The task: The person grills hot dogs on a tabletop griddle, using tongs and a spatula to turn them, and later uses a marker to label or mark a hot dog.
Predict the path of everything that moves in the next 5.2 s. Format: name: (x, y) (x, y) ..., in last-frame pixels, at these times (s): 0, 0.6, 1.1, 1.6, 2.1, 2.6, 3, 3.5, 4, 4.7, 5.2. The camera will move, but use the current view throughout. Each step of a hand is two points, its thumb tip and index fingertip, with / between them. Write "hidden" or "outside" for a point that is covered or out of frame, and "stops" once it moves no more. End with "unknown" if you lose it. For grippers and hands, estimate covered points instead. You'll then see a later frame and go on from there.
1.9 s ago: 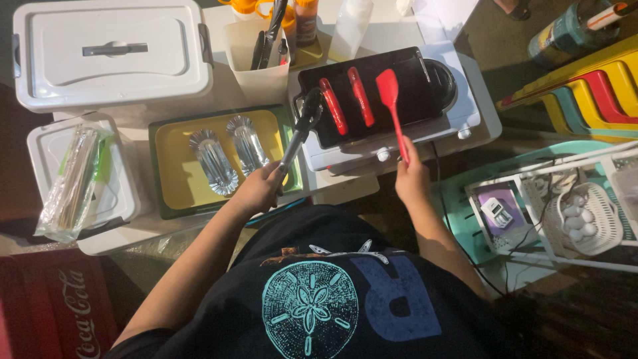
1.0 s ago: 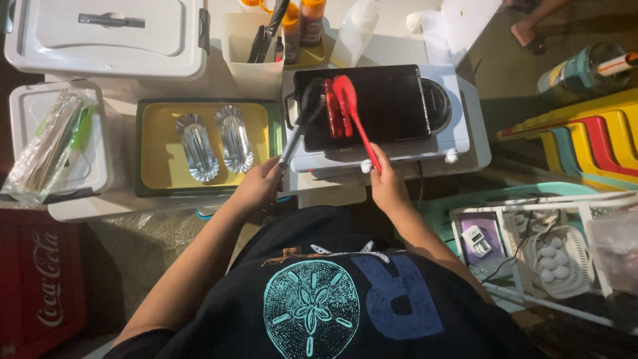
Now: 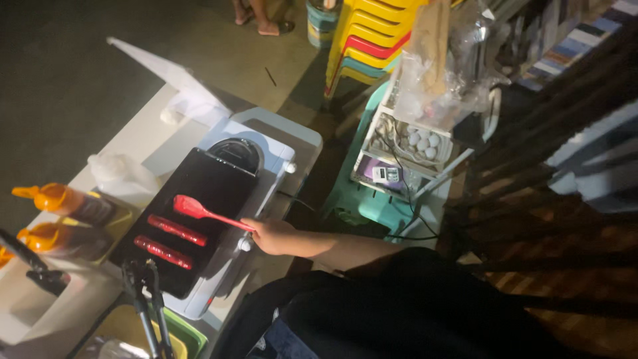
black-tipped metal tongs: (148, 311) (170, 266) (159, 272) (156, 265) (163, 266) (161, 267) (160, 259) (168, 255) (159, 261) (174, 254) (161, 262)
red silicone spatula: (213, 215) (252, 188) (240, 191) (219, 208) (234, 192) (225, 205) (222, 200) (221, 202) (214, 209) (241, 187) (224, 209)
red hot dog: (162, 252) (162, 252) (162, 252) (162, 252) (126, 256) (143, 237) (140, 236) (147, 232) (146, 228) (169, 220) (165, 225)
red hot dog: (177, 230) (177, 230) (177, 230) (157, 235) (157, 226) (163, 223) (161, 222) (171, 216) (169, 214) (192, 201) (187, 207)
left hand: (169, 295)/(182, 294) (163, 292)/(176, 289) (152, 309)/(167, 308) (157, 307)/(170, 304) (163, 309)/(171, 299) (159, 307)/(171, 300) (158, 300)/(168, 290) (163, 299)/(168, 286) (156, 307)/(163, 291) (168, 293)/(171, 282) (159, 302)/(168, 292)
right hand: (252, 233)/(240, 218) (284, 212)/(276, 197) (274, 214)/(266, 201) (258, 232)/(244, 214) (269, 217)/(255, 199) (263, 230)/(248, 212) (262, 225)/(247, 207) (262, 226)/(246, 208) (256, 227)/(238, 212) (274, 209)/(261, 192) (261, 232)/(245, 213)

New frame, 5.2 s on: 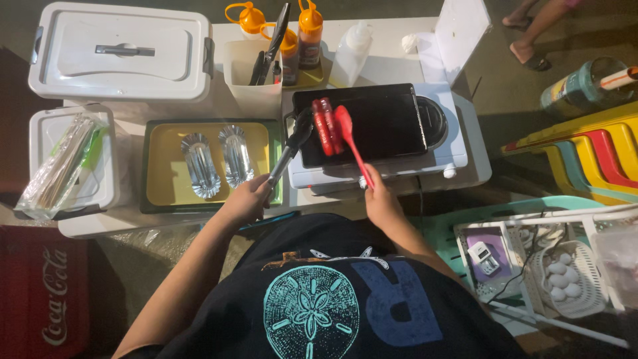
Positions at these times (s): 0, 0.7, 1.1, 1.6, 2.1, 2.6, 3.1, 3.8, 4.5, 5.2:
black-tipped metal tongs: (288, 153) (281, 149) (283, 151) (279, 155) (284, 157) (298, 153) (298, 151) (301, 149) (309, 144) (289, 150)
red silicone spatula: (354, 148) (371, 144) (349, 145) (392, 130) (381, 134) (357, 148) (356, 151) (361, 148) (361, 144) (365, 142)
red hot dog: (332, 126) (326, 126) (331, 125) (366, 111) (344, 126) (337, 130) (335, 130) (340, 127) stops
left hand: (270, 180)/(275, 179) (263, 181)/(271, 178) (264, 183)/(270, 181) (261, 184)/(266, 178) (264, 186)/(269, 181) (279, 181)/(281, 174) (279, 177)/(281, 174) (284, 176)/(285, 170) (285, 177)/(287, 167) (269, 180)/(274, 174)
right hand: (367, 188)/(367, 164) (384, 185)/(384, 161) (367, 191)/(365, 162) (402, 169)/(403, 145) (396, 174)/(395, 150) (370, 189)/(369, 165) (366, 191)/(365, 166) (372, 187)/(372, 162) (374, 187)/(374, 162) (376, 186)/(379, 162)

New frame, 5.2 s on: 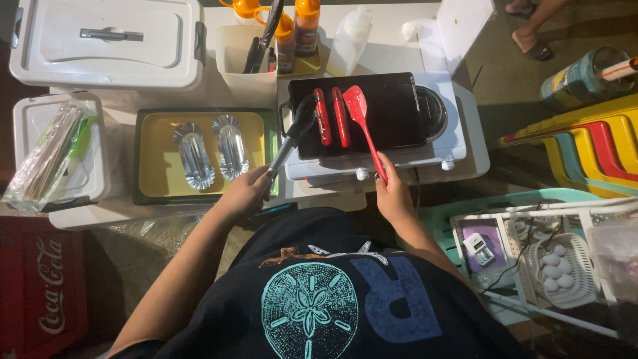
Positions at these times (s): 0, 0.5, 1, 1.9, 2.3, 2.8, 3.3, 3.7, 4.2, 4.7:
black-tipped metal tongs: (289, 142) (295, 144) (286, 146) (291, 144) (296, 146) (295, 147) (297, 140) (275, 132) (288, 133) (295, 142)
red silicone spatula: (367, 134) (369, 135) (368, 133) (368, 137) (357, 140) (352, 134) (347, 144) (351, 140) (364, 132) (355, 136)
red hot dog: (323, 117) (322, 116) (323, 116) (332, 114) (330, 115) (329, 113) (319, 111) (301, 113) (332, 114) (329, 115)
left hand: (270, 173)/(274, 166) (275, 173)/(278, 165) (264, 177)/(269, 171) (272, 172)/(275, 165) (276, 173)/(280, 167) (275, 175)/(278, 167) (275, 172)/(278, 164) (260, 170)/(260, 158) (270, 170)/(267, 158) (277, 172)/(276, 162)
right hand: (378, 177)/(380, 153) (378, 178)/(381, 154) (379, 177)/(381, 152) (379, 179)/(380, 154) (372, 183)/(371, 158) (366, 178)/(366, 152) (361, 180)/(357, 160) (368, 176)/(366, 154) (377, 175)/(378, 153) (369, 180)/(369, 154)

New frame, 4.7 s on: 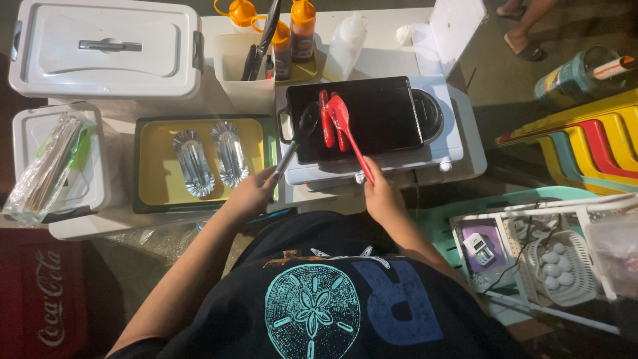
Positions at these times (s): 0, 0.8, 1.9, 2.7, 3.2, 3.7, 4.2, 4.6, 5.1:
black-tipped metal tongs: (293, 147) (296, 148) (281, 152) (290, 151) (299, 149) (303, 148) (266, 146) (264, 149) (271, 150)
red silicone spatula: (352, 140) (347, 141) (363, 139) (346, 140) (368, 138) (352, 142) (367, 134) (373, 135) (398, 123)
red hot dog: (326, 119) (323, 119) (306, 118) (308, 121) (307, 123) (305, 120) (289, 126) stops
red hot dog: (338, 122) (340, 120) (329, 119) (324, 120) (342, 116) (327, 116) (312, 117) stops
left hand: (275, 177)/(274, 166) (275, 183)/(275, 171) (266, 189)/(268, 179) (272, 188)/(273, 172) (281, 186)/(282, 173) (288, 181)/(289, 170) (255, 184)/(252, 171) (252, 188)/(250, 174) (260, 185)/(256, 173)
right hand: (367, 182)/(367, 157) (362, 179)/(361, 156) (379, 178)/(378, 155) (368, 182)/(363, 156) (382, 176)/(381, 152) (363, 178)/(362, 154) (381, 175)/(386, 149) (382, 175)/(383, 153) (403, 161)/(407, 142)

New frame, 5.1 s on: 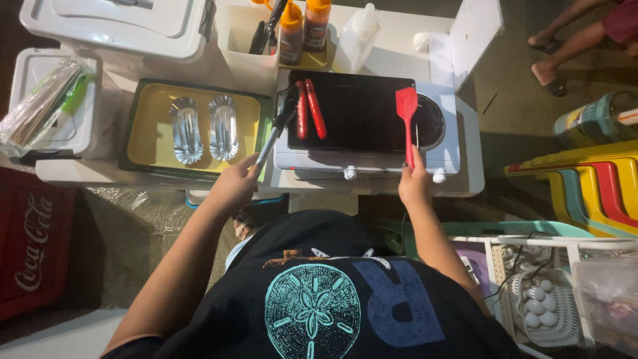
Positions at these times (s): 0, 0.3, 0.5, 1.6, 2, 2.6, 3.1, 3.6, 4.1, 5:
black-tipped metal tongs: (275, 133) (285, 127) (275, 125) (286, 127) stops
red silicone spatula: (408, 126) (354, 114) (389, 116) (375, 144) (432, 158) (400, 154) (382, 154) (421, 126) (425, 116) (369, 131)
red hot dog: (301, 110) (310, 107) (324, 105) stops
red hot dog: (315, 109) (315, 109) (315, 109) (315, 109) (315, 109) (315, 109) (315, 109) (315, 109) (315, 109) (341, 102)
left hand: (259, 166)/(257, 154) (267, 163)/(265, 150) (257, 163)/(258, 151) (262, 160)/(266, 149) stops
right hand: (406, 165)/(413, 146) (367, 156)/(371, 134) (394, 157)/(399, 137) (379, 191)/(386, 170) (426, 201)/(437, 182) (410, 198)/(414, 182) (385, 198)/(392, 179) (420, 168)/(426, 151) (427, 150)/(431, 136) (380, 175)/(382, 154)

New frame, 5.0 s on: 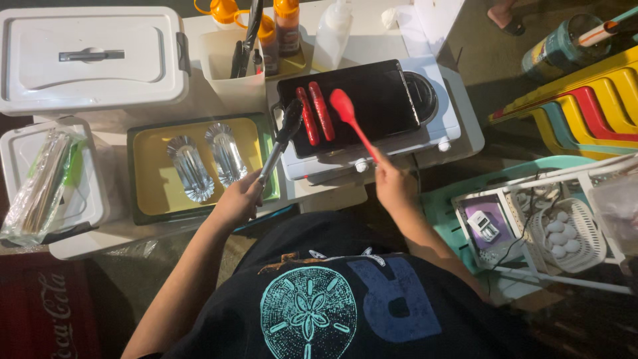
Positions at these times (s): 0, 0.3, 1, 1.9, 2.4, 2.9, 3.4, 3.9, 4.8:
black-tipped metal tongs: (279, 146) (279, 145) (279, 146) (282, 134) (275, 144) (279, 144) (287, 144) (258, 151) (246, 155)
red silicone spatula: (357, 127) (357, 121) (392, 107) (356, 127) (355, 121) (345, 136) (339, 127) (355, 116) (354, 115)
red hot dog: (307, 116) (307, 116) (307, 116) (313, 114) (304, 115) (302, 115) (302, 116) (287, 113) (265, 120)
red hot dog: (322, 111) (325, 109) (358, 86) (321, 104) (314, 107) (307, 109) (309, 112) (310, 102) (316, 106)
left hand: (260, 179)/(262, 168) (260, 179)/(262, 169) (258, 180)/(260, 169) (263, 170)/(263, 158) (257, 178)/(258, 165) (264, 182)/(265, 165) (269, 181)/(270, 166) (246, 188)/(248, 172) (237, 196)/(241, 184)
right hand: (378, 166)/(375, 146) (377, 163)/(375, 142) (406, 143)/(406, 124) (373, 164)/(373, 144) (374, 159)/(372, 137) (368, 172)/(366, 150) (363, 165)/(359, 141) (376, 151)/(372, 128) (374, 152)/(372, 131)

